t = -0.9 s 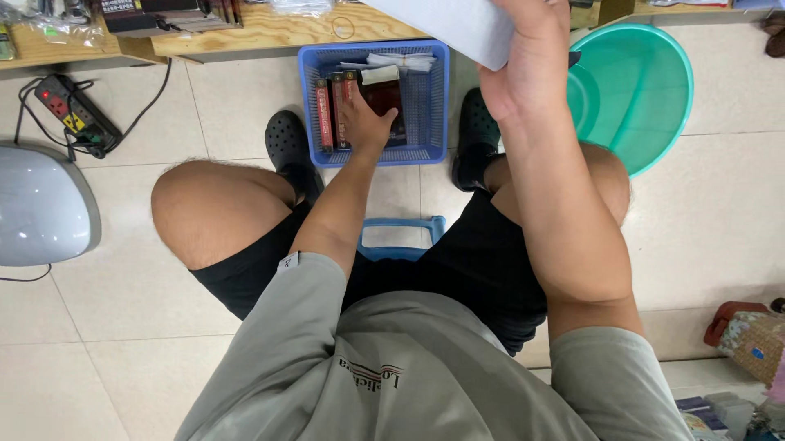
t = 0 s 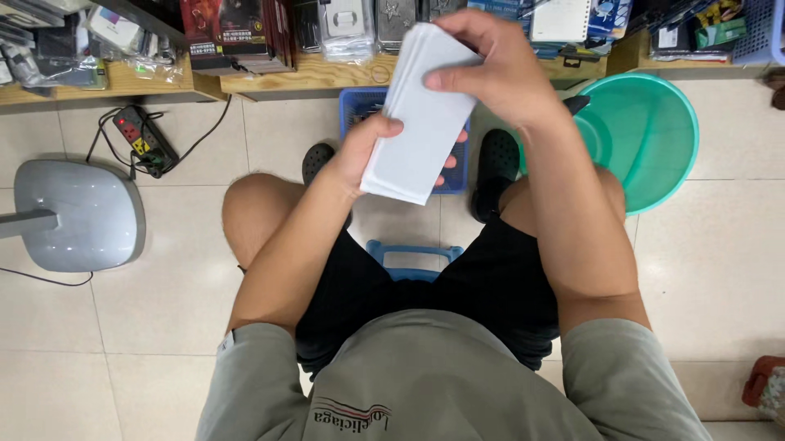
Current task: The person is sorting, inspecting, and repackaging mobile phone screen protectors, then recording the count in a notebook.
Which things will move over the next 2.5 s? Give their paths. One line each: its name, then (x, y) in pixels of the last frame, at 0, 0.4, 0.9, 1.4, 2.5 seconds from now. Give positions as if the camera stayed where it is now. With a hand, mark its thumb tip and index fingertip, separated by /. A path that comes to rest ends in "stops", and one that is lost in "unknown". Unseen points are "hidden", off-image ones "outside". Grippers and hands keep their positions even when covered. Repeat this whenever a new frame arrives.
stack of white screen protector sleeves: (421, 113) (381, 68) (392, 82) (397, 78) (394, 75)
left hand: (401, 128)/(452, 116) (379, 103)/(382, 66) (391, 111)/(374, 71) (381, 104)/(376, 72) (355, 92)/(359, 60)
right hand: (427, 83)/(430, 37) (403, 89)/(426, 71) (419, 89)/(433, 87) (440, 75)/(436, 68) (431, 77)/(431, 59)

